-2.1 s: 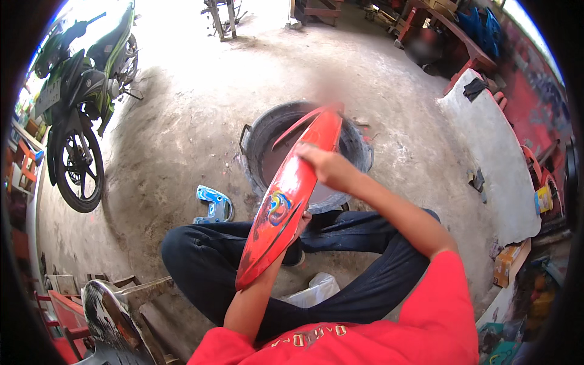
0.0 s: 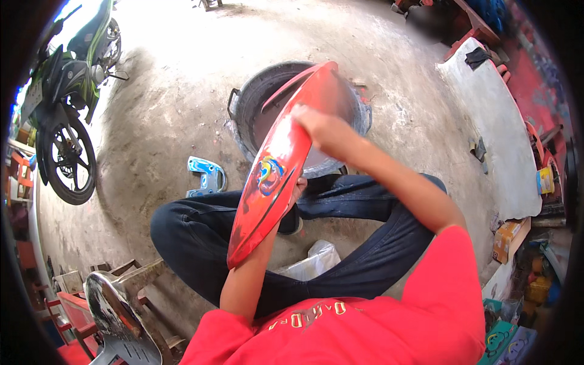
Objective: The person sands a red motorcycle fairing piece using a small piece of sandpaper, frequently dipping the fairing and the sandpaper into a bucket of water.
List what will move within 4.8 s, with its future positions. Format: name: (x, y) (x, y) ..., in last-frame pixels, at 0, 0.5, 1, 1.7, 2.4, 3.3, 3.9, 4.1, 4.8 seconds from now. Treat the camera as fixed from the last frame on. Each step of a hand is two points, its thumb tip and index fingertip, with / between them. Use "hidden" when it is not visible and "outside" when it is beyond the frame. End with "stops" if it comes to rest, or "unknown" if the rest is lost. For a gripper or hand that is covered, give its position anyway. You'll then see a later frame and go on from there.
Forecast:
small piece of sandpaper: (299, 111) (282, 134) (267, 167) (267, 163) (270, 156) (253, 208) (293, 126) (262, 198) (249, 202)
left hand: (272, 161)/(278, 152) (262, 164)/(278, 152) (262, 161)/(278, 150) (265, 161)/(277, 148) (264, 163)/(279, 151) (286, 165)/(296, 157) (269, 163)/(282, 149) (257, 161)/(271, 149) (265, 162)/(278, 149)
right hand: (297, 147)/(285, 130) (291, 170)/(273, 154) (291, 176)/(269, 166) (292, 174)/(268, 164) (289, 180)/(268, 166) (278, 213)/(257, 203) (296, 171)/(283, 151) (286, 213)/(265, 198) (276, 220)/(257, 204)

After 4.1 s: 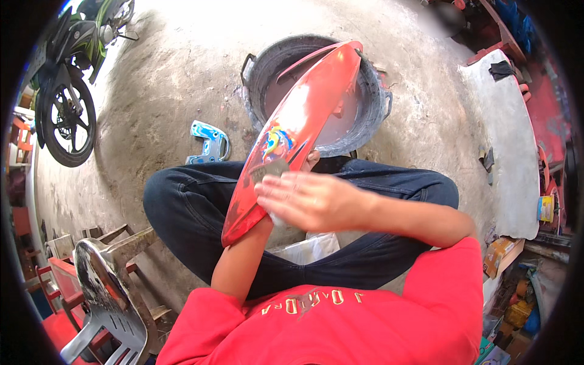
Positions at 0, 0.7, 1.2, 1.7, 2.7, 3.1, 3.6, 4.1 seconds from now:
small piece of sandpaper: (270, 173) (255, 176) (259, 172) (289, 108) (272, 162) (280, 149) (322, 97) (304, 115)
left hand: (268, 132)/(285, 120) (275, 134)/(292, 121) (275, 134)/(291, 119) (279, 128)/(295, 112) (273, 135)/(293, 125) (270, 137)/(289, 123) (275, 136)/(290, 128) (269, 134)/(290, 123)
right hand: (294, 192)/(274, 173) (283, 199)/(264, 180) (286, 192)/(264, 177) (297, 156)/(286, 135) (299, 178)/(280, 162) (303, 167)/(289, 148) (320, 130)/(309, 110) (308, 144)/(294, 128)

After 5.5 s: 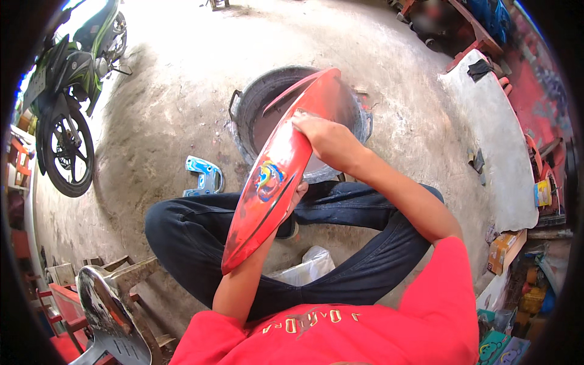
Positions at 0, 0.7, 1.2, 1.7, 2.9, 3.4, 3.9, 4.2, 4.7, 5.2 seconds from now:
red motorcycle fairing: (281, 162) (276, 163) (276, 160) (272, 155) (275, 159) (275, 160) (274, 161) (276, 161) stops
small piece of sandpaper: (299, 117) (295, 129) (265, 188) (276, 146) (279, 146) (278, 143) (290, 132) (299, 119) (279, 146) (294, 124)
left hand: (257, 168)/(277, 154) (262, 164)/(274, 157) (249, 174)/(261, 161) (254, 165)/(264, 152) (257, 165)/(270, 151) (257, 166)/(273, 156) (255, 169)/(268, 160) (255, 170)/(272, 158) (261, 166)/(275, 158) (261, 167)/(276, 153)
right hand: (297, 155)/(285, 136) (293, 179)/(280, 160) (284, 204)/(265, 187) (285, 174)/(273, 157) (289, 169)/(272, 155) (299, 152)/(282, 136) (297, 167)/(282, 148) (299, 156)/(285, 137) (295, 163)/(278, 144) (294, 156)/(279, 139)

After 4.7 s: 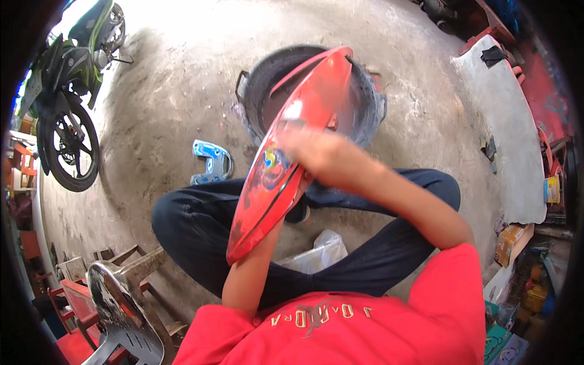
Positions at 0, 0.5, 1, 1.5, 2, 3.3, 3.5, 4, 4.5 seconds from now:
small piece of sandpaper: (290, 130) (306, 106) (276, 154) (308, 112) (272, 170) (305, 94) (274, 140) (309, 111) (291, 139)
right hand: (308, 148)/(289, 127) (307, 141)/(290, 122) (298, 175)/(277, 157) (309, 153)/(294, 133) (298, 182)/(276, 170) (309, 128)/(295, 111) (298, 156)/(277, 144) (317, 142)/(298, 123) (308, 167)/(288, 146)

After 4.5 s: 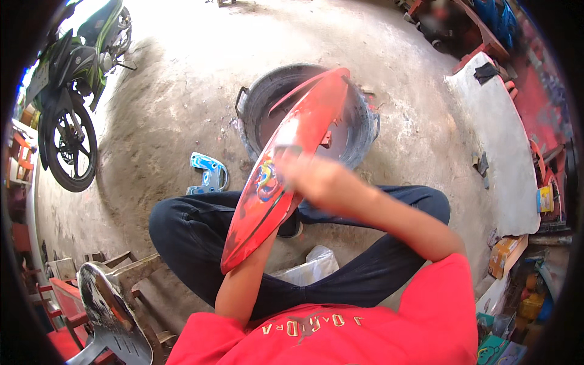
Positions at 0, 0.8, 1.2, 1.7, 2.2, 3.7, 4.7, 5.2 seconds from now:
red motorcycle fairing: (283, 160) (293, 160) (299, 164) (317, 144) (304, 91) (235, 135) (279, 151) (283, 169)
small piece of sandpaper: (287, 154) (294, 148) (310, 136) (359, 87) (314, 48) (351, 49) (318, 77) (297, 96)
left hand: (262, 171)/(274, 156) (261, 147)/(292, 143) (281, 164)/(305, 159) (320, 172)/(310, 141) (344, 136)/(321, 116) (187, 153)/(186, 141) (241, 189)/(252, 167) (259, 191)/(272, 170)
right hand: (302, 181)/(284, 160) (317, 159)/(298, 139) (322, 157)/(306, 138) (358, 80)/(349, 85) (315, 47)/(313, 58) (351, 47)/(351, 52) (318, 147)/(318, 148) (315, 109)/(303, 99)

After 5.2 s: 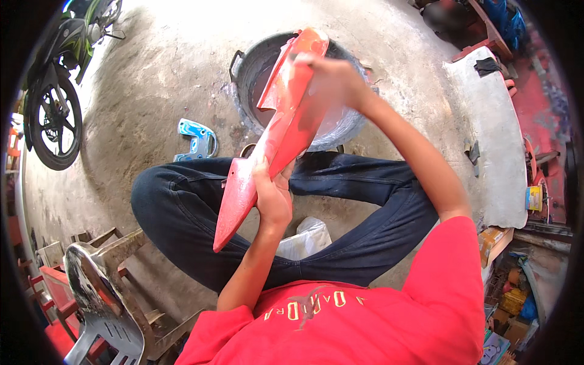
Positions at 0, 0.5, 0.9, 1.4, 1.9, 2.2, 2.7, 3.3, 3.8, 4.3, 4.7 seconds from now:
small piece of sandpaper: (299, 59) (265, 114) (270, 107) (267, 117) (274, 95) (274, 118) (302, 63) (265, 111) (271, 106) (261, 132) (268, 106)
left hand: (256, 156)/(269, 134) (255, 162)/(266, 142) (237, 168)/(261, 140) (231, 170)/(263, 136) (253, 166)/(268, 138) (252, 165)/(265, 139) (249, 167)/(263, 137) (225, 165)/(253, 132) (228, 164)/(255, 134) (208, 176)/(249, 135) (214, 172)/(255, 130)
right hand: (317, 74)/(305, 63) (296, 121)/(272, 112) (299, 127)/(278, 114) (298, 136)/(280, 122) (296, 114)/(278, 100) (294, 121)/(276, 105) (303, 97)/(287, 78) (289, 134)/(271, 122) (293, 130)/(276, 114) (289, 143)/(268, 132) (286, 143)/(266, 130)

